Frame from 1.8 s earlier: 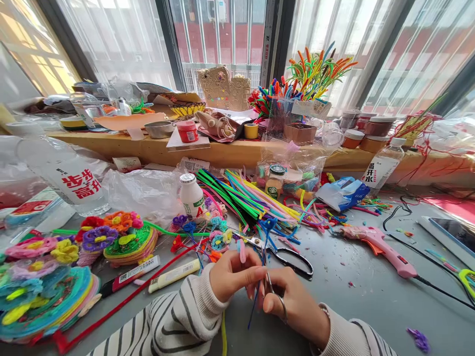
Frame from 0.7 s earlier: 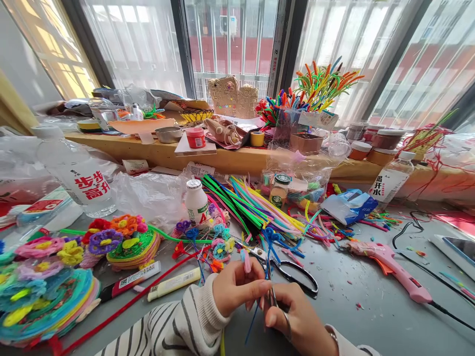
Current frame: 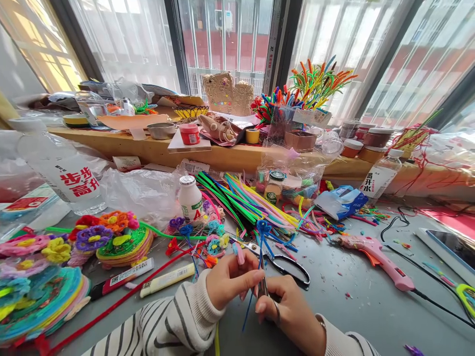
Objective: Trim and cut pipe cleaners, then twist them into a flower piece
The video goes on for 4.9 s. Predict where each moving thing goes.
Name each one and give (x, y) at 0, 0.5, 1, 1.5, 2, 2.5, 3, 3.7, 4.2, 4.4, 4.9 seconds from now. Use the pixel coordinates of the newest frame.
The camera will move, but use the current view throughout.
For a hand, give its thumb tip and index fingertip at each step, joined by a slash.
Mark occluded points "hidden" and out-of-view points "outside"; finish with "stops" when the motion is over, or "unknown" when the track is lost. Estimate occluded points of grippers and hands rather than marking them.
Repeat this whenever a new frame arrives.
small metal scissors: (266, 290) (264, 292) (266, 289) (270, 290) (270, 291) (270, 289) (272, 288) (271, 287) (276, 284) (272, 286) (271, 288)
left hand: (268, 273)/(256, 272) (265, 271)/(254, 276) (266, 272)/(254, 277) (268, 281)/(256, 287) (270, 284)/(258, 280) (270, 284)/(257, 282) (269, 286)/(255, 283) (270, 285)/(253, 282) (266, 278)/(252, 282) (266, 275)/(255, 281) (261, 270)/(257, 281)
right hand: (257, 302)/(258, 322) (252, 305)/(251, 319) (255, 310)/(258, 318) (264, 308)/(255, 319) (267, 311)/(261, 323) (268, 309)/(264, 321) (269, 307)/(267, 328) (260, 305)/(266, 315) (267, 298)/(272, 321) (268, 303)/(267, 322) (269, 305)/(265, 320)

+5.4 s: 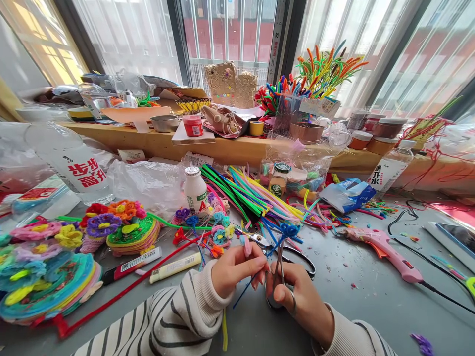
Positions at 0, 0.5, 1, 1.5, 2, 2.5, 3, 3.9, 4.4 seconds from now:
left hand: (271, 259)/(265, 270) (274, 264)/(265, 267) stops
right hand: (277, 294)/(270, 300) (264, 283)/(280, 294) (271, 286)/(270, 291) (269, 282)/(262, 291) (265, 284)/(267, 293) (268, 285)/(271, 295) (261, 282)/(273, 298) (265, 287)/(269, 298) (264, 283)/(274, 298)

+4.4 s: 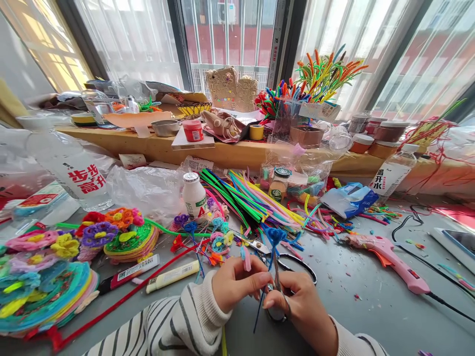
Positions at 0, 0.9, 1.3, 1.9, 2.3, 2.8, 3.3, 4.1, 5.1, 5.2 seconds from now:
small metal scissors: (277, 283) (275, 284) (276, 281) (275, 292) (275, 291) (275, 295) (278, 291) (276, 290) stops
left hand: (274, 279)/(265, 284) (276, 281)/(262, 281) (274, 277)/(260, 277) (277, 284)/(263, 281) (277, 283)/(262, 281) (278, 287)/(264, 286) (278, 291)/(265, 290) (279, 288)/(264, 289) stops
right hand: (263, 296)/(274, 310) (263, 300)/(270, 308) (270, 299)/(268, 310) (270, 316)/(275, 316) (265, 314)/(281, 314) (271, 318)/(271, 324) (276, 313)/(262, 318) (268, 310)/(268, 317) (272, 309)/(268, 319) (268, 305)/(274, 318)

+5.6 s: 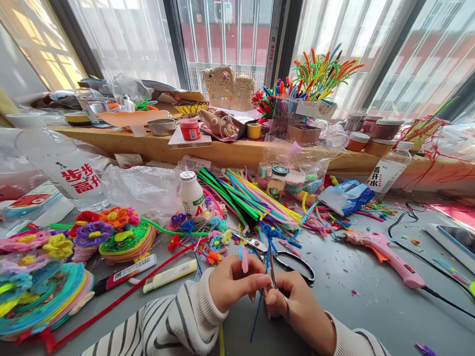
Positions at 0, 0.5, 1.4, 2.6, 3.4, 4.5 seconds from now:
small metal scissors: (273, 282) (271, 287) (272, 289) (276, 292) (273, 291) (273, 295)
right hand: (267, 296)/(268, 318) (272, 306)/(258, 318) (264, 311)/(273, 316) (277, 326)/(264, 325) (275, 319)/(264, 322) (275, 325)/(262, 324)

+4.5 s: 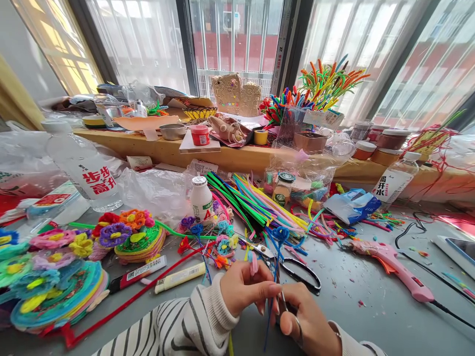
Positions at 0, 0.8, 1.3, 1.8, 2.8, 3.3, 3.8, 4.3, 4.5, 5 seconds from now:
small metal scissors: (283, 302) (283, 298) (279, 299) (283, 297) (283, 301) (280, 299) (287, 288) stops
right hand: (287, 330)/(271, 330) (284, 321)/(270, 322) (276, 328)/(276, 326) (287, 320)/(271, 325) (287, 330)/(275, 334) (268, 319)/(285, 324) (292, 308)/(274, 320) (282, 306)/(275, 321) (280, 306)/(277, 318) (282, 305)/(272, 321)

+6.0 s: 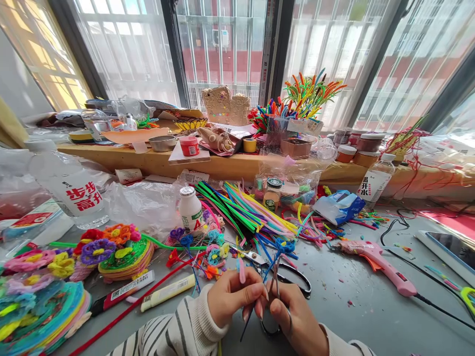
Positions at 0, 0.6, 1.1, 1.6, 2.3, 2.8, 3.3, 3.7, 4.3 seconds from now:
small metal scissors: (275, 291) (275, 291) (273, 292) (272, 295) (270, 295) (270, 298) (270, 298) (269, 299) (271, 303)
right hand: (274, 306)/(259, 327) (271, 309)/(260, 327) (264, 307)/(269, 320) (267, 315)/(263, 325) (270, 313)/(266, 326) (262, 321)/(263, 329) (260, 316)/(269, 324) (259, 319)/(273, 324) (272, 332)/(260, 336)

